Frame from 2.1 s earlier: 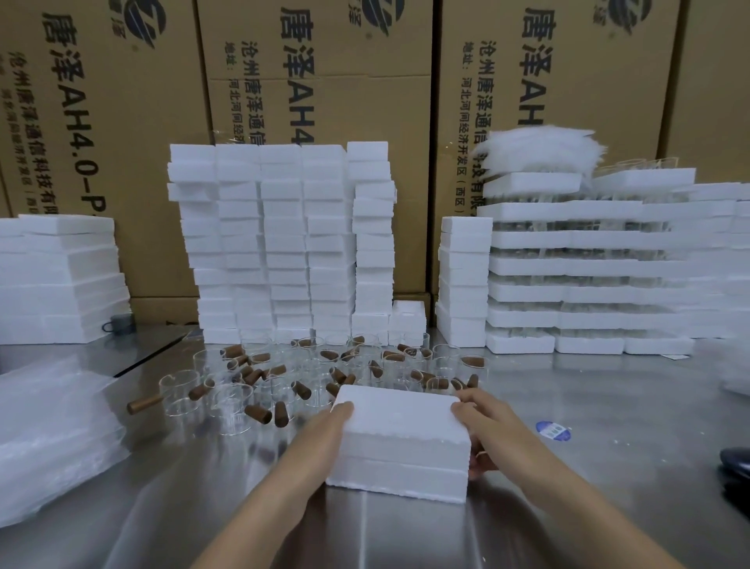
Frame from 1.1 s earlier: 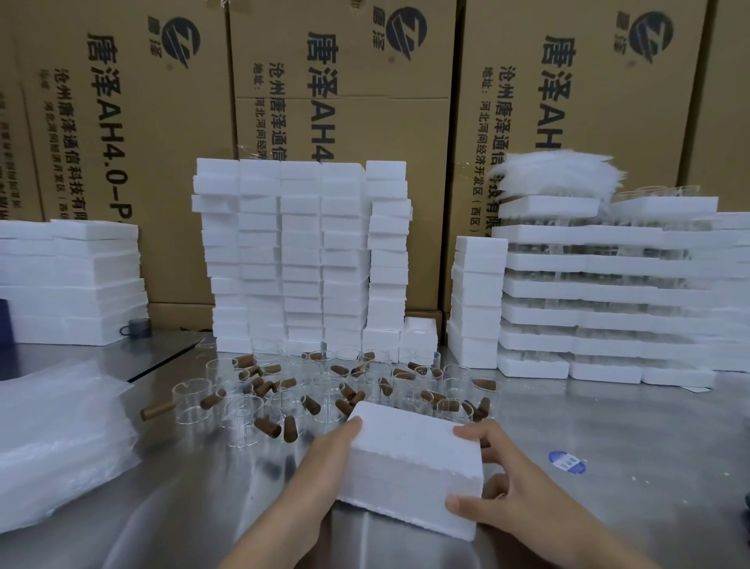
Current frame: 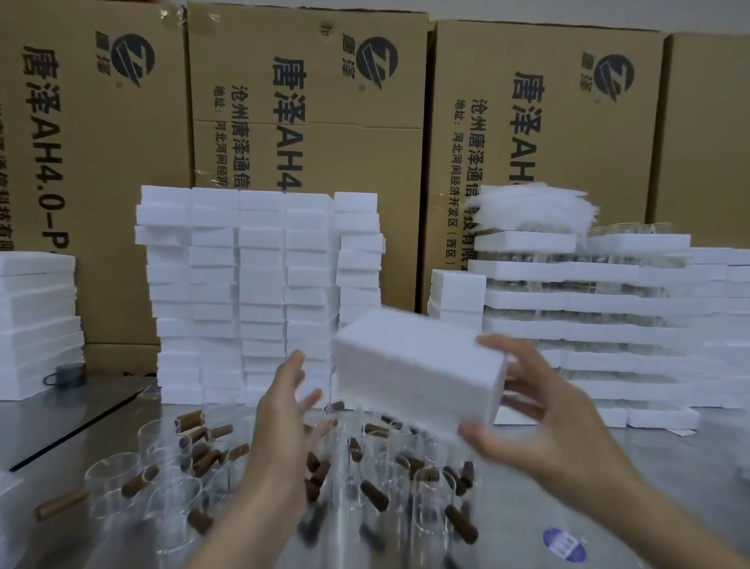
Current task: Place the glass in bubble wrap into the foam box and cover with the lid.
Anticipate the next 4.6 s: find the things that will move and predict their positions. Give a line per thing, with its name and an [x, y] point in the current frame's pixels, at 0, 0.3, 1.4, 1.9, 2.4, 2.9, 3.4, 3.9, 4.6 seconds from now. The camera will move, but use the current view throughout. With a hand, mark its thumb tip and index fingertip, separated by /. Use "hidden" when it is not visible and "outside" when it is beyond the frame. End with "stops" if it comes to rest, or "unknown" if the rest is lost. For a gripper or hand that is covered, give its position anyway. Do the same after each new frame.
closed white foam box: [418, 371] hidden hidden [461, 253] stops
bubble wrap pouch: outside outside outside outside outside outside outside [126, 555] outside

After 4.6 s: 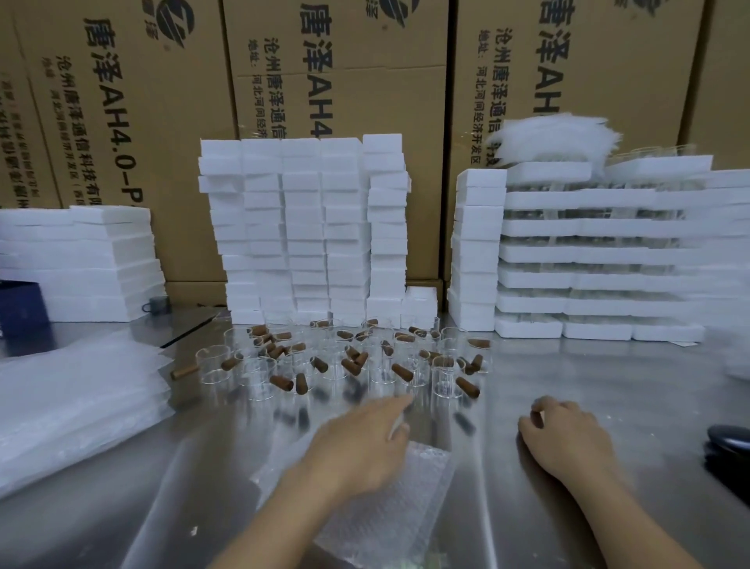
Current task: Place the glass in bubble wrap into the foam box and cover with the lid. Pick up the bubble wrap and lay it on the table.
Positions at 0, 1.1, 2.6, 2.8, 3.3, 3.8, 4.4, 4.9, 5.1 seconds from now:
bubble wrap pouch: [369, 499] hidden hidden [389, 468] stops
glass cup with wooden handle: [446, 379] [446, 379] [446, 379] [446, 379] [446, 379] [446, 379] [455, 400] [409, 298] [386, 310]
white foam tray with cavity: [382, 143] [382, 143] hidden [555, 328] [579, 357] stops
white foam lid: [384, 163] [384, 163] hidden [553, 358] [586, 398] stops

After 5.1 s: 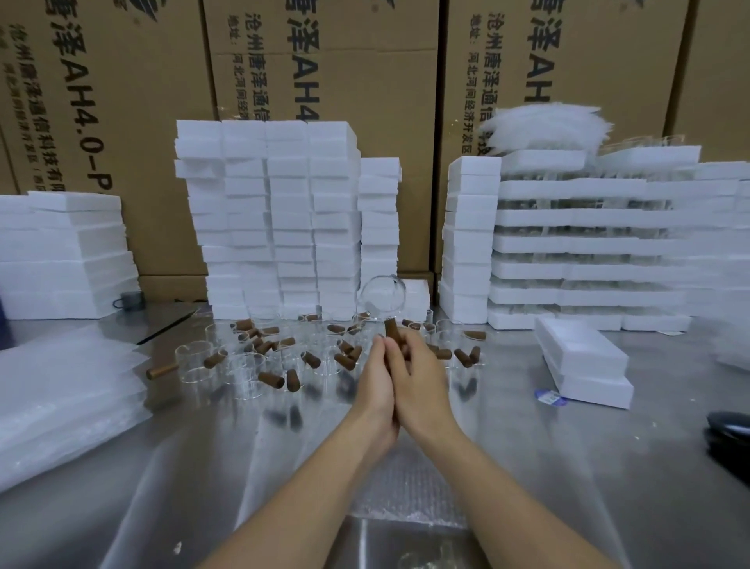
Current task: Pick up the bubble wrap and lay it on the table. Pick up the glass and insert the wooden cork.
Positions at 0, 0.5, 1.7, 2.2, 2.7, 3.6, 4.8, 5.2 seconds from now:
glass cup with wooden handle: [383, 299] [393, 302] [400, 306] [404, 317] [404, 323] [401, 326] [400, 327] [407, 326]
left hand: [389, 339]/[420, 344] [393, 327]/[414, 328] [395, 313]/[379, 296] [409, 340]/[386, 293] [400, 341]/[393, 293] [410, 348]/[393, 294] [401, 342]/[399, 296] [410, 345]/[396, 298]
right hand: [388, 339]/[384, 348] [397, 341]/[379, 351] [427, 327]/[411, 341] [407, 326]/[409, 324] [393, 336]/[418, 317] [387, 338]/[417, 322] [394, 341]/[403, 334] [408, 338]/[405, 336]

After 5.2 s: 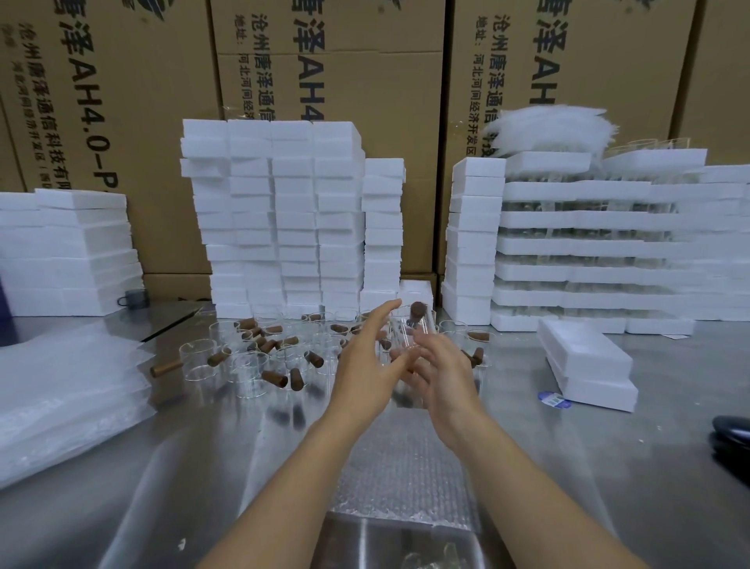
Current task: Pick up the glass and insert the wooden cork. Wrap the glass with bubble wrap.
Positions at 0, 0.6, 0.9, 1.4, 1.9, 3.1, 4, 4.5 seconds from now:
bubble wrap pouch: [401, 469] [401, 469] [401, 469] [401, 469] [406, 459] [376, 340] [415, 335] [430, 360]
glass cup with wooden handle: [411, 326] [393, 344] [404, 363] [417, 363] [476, 329] [415, 364] [414, 343] [402, 337]
left hand: [414, 345]/[400, 297] [404, 360]/[384, 319] [397, 378]/[411, 335] [414, 377]/[427, 327] [437, 425]/[413, 429] [419, 355]/[420, 354] [408, 329]/[391, 289] [432, 347]/[391, 295]
right hand: [412, 338]/[409, 336] [405, 348]/[420, 332] [426, 376]/[421, 379] [445, 362]/[436, 372] [485, 351]/[470, 350] [427, 382]/[431, 402] [435, 379]/[426, 370] [436, 368]/[425, 350]

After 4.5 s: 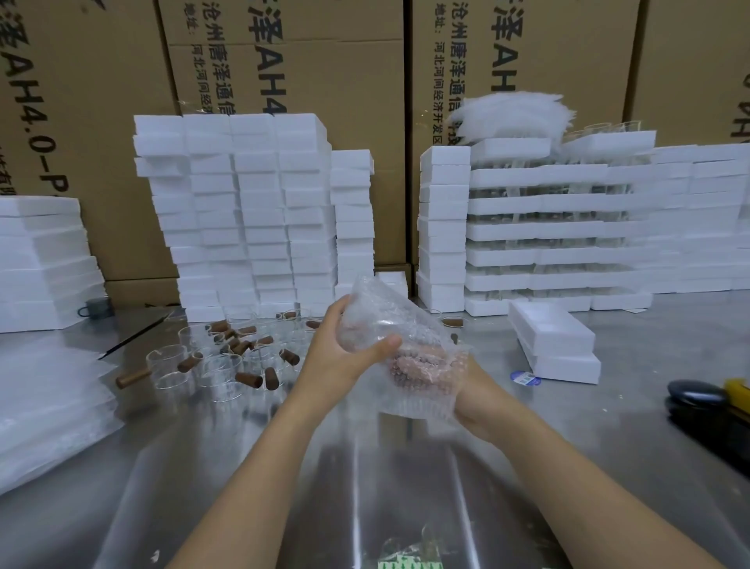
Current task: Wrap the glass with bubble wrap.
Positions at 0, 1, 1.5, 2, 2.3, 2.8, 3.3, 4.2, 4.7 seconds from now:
bubble wrap pouch: [401, 348] [426, 373] [426, 374] [408, 357] [400, 341] [393, 346] [399, 348] [390, 352] [391, 351]
glass cup with wooden handle: [375, 328] [394, 347] [393, 349] [382, 349] [376, 344] [378, 346] [382, 350] [384, 355] [387, 354]
left hand: [402, 336]/[360, 287] [416, 346]/[386, 314] [412, 341]/[410, 340] [386, 330]/[387, 334] [370, 319]/[365, 323] [372, 318]/[369, 323] [383, 319]/[385, 327] [388, 331]/[402, 351] [394, 330]/[401, 347]

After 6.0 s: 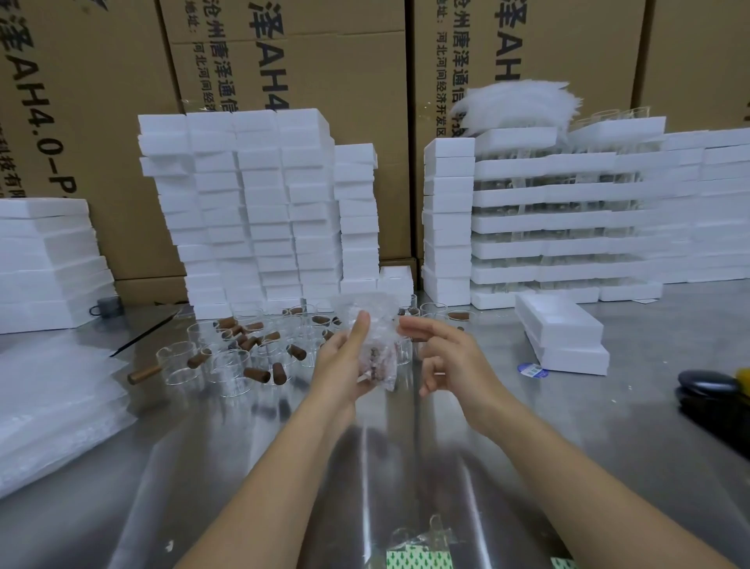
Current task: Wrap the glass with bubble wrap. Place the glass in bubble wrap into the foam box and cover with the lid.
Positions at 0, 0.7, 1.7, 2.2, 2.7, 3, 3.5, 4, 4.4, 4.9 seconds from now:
bubble wrap pouch: [375, 340] [407, 372] [403, 371] [419, 369] [364, 342] [356, 322] [371, 311] [392, 370] [390, 375] [383, 373]
glass cup with wooden handle: [375, 344] [404, 374] [402, 373] [418, 371] [362, 346] [355, 326] [367, 315] [390, 373] [390, 377] [384, 377]
white foam tray with cavity: [559, 318] [559, 318] [559, 318] [559, 318] [558, 320] [521, 285] [391, 399] [404, 399] stops
left hand: [368, 312]/[377, 328] [409, 349]/[420, 364] [397, 334]/[429, 351] [426, 342]/[420, 347] [355, 320]/[361, 342] [345, 302]/[354, 320] [379, 317]/[357, 320] [391, 386]/[375, 373] [390, 358]/[390, 340] [339, 344]/[358, 358]
right hand: [421, 354]/[397, 324] [427, 326]/[420, 316] [420, 336]/[413, 342] [427, 340]/[405, 348] [524, 347]/[541, 313] [520, 331]/[527, 318] [437, 396]/[442, 395] [443, 397]/[447, 397] [430, 380]/[426, 366] [420, 376]/[429, 379]

